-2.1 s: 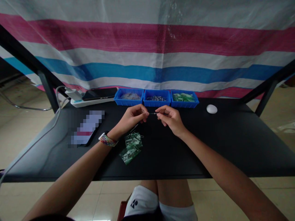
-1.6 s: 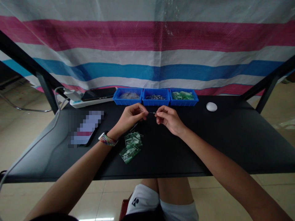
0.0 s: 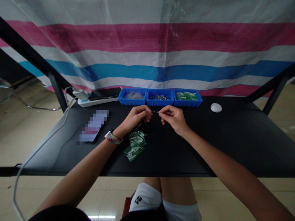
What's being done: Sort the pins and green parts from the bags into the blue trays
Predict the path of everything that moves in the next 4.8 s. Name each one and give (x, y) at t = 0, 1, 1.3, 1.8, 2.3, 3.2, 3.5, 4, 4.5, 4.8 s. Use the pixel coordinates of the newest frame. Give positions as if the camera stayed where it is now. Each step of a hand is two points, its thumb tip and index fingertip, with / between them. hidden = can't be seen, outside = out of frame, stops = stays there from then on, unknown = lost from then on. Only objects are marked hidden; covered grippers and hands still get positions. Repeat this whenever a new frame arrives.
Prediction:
thin metal pin: (155, 112) (156, 113) (155, 113) (167, 95) hidden hidden hidden hidden hidden hidden
left hand: (153, 112)/(151, 116) (154, 112)/(150, 109) (153, 111)/(149, 108) (150, 109)/(150, 108) (143, 122)/(145, 121) (142, 122)/(140, 122) (149, 116)/(148, 116) (162, 113)/(158, 112) (160, 113)/(156, 114) (159, 113)/(155, 112)
right hand: (158, 114)/(160, 114) (160, 118)/(155, 116) (160, 118)/(156, 118) (170, 97)/(166, 98) (166, 118)/(156, 112) (165, 119)/(160, 118) (164, 118)/(160, 118) (165, 113)/(165, 113) stops

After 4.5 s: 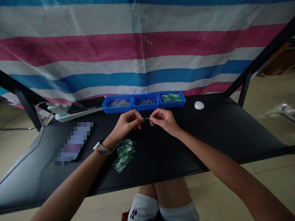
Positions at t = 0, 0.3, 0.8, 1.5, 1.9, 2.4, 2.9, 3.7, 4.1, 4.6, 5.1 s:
pile of small green plastic bags: (124, 155) (124, 155) (124, 155) (124, 155) (124, 155) (124, 155) (124, 155) (124, 155) (124, 155) (121, 161) (121, 160)
left hand: (145, 119)/(142, 120) (144, 118)/(140, 118) (143, 120)/(139, 119) (143, 119)/(141, 123) (145, 121)/(141, 122) (142, 118)/(141, 121) (144, 121)/(141, 122) (137, 117)/(137, 116) (132, 113)/(132, 113) stops
right hand: (148, 119)/(152, 118) (149, 120)/(152, 118) (150, 114)/(150, 121) (148, 120)/(149, 119) (149, 120)/(149, 117) (149, 120)/(150, 119) (149, 119)/(150, 116) (157, 104)/(154, 104) (131, 148)/(124, 147) (121, 162)/(116, 150) (120, 159)/(116, 151)

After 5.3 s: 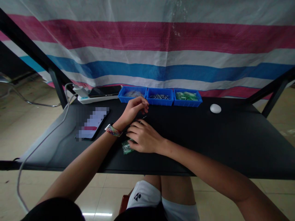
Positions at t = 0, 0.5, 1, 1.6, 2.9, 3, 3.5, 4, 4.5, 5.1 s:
pile of small green plastic bags: (129, 146) (134, 142) stops
left hand: (148, 105)/(147, 105) (147, 105)/(147, 106) (151, 109)/(150, 110) (154, 112)/(153, 113) (156, 111)/(152, 113) (156, 112)/(152, 112) (153, 107)/(151, 115) (154, 109)/(151, 111) (150, 112)/(150, 111) (150, 113)/(152, 108)
right hand: (127, 141)/(128, 138) (155, 112)/(154, 108) (164, 108)/(158, 108) (161, 107)/(163, 107) (162, 108)/(163, 113) (161, 108)/(163, 113) (160, 112)/(162, 112) (161, 109)/(162, 111) (161, 106)/(163, 107) (165, 104)/(163, 105)

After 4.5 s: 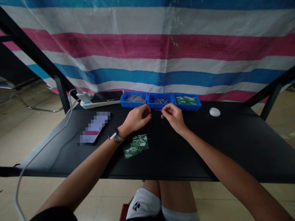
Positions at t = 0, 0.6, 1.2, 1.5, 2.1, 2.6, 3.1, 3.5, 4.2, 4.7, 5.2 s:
thin metal pin: (158, 110) (157, 112) (156, 113) (155, 114) (156, 112) (156, 112) (156, 113) (157, 111) (155, 112) (157, 113) (167, 103)
left hand: (151, 116)/(151, 115) (151, 117)/(153, 113) (156, 115)/(157, 112) (153, 110)/(151, 115) (153, 111)/(150, 115) (154, 113)/(151, 115) (153, 113)/(151, 117) (155, 112)/(150, 114) (151, 110)/(150, 115) (154, 113)/(150, 115) (151, 116)/(151, 114)
right hand: (162, 110)/(164, 111) (166, 108)/(163, 110) (155, 115)/(157, 117) (156, 114)/(160, 114) (159, 113)/(161, 112) (159, 112)/(160, 116) (159, 113)/(160, 114) (163, 109)/(161, 114) (158, 113)/(160, 114) (161, 111)/(162, 113) (169, 103)/(171, 104)

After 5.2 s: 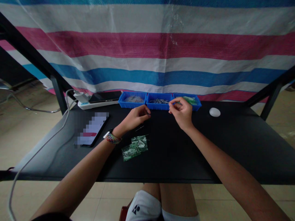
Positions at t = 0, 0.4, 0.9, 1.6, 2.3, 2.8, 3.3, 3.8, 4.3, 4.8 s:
thin metal pin: (140, 128) (147, 124) (156, 119) (156, 114) (156, 114) (157, 114) (155, 115) (156, 114) (155, 113) (157, 115)
left hand: (151, 116)/(150, 114) (142, 128)/(143, 127) (157, 121)/(156, 118) (152, 109)/(151, 116) (154, 117)/(152, 117) (154, 117)/(152, 117) (153, 114)/(150, 118) (154, 115)/(151, 115) (152, 114)/(151, 112) (155, 116)/(153, 117)
right hand: (169, 103)/(170, 104) (172, 105)/(170, 106) (155, 119)/(158, 118) (159, 114)/(161, 114) (160, 114)/(161, 112) (160, 113)/(160, 118) (158, 116)/(159, 115) (161, 112)/(160, 115) (158, 115)/(160, 115) (159, 116)/(160, 114)

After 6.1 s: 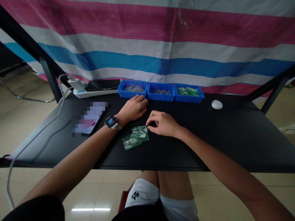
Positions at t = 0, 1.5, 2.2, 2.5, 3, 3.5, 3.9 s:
left hand: (145, 106)/(147, 106) (152, 112)/(154, 110) (151, 110)/(150, 111) (150, 108)/(150, 108) (151, 108)/(149, 106) (151, 107)/(148, 110) (150, 105)/(149, 105)
right hand: (149, 127)/(147, 127) (155, 108)/(157, 112) (155, 107)/(158, 106) (158, 105)/(159, 106) (157, 105)/(159, 108) (157, 106)/(159, 106) (159, 102)/(159, 103)

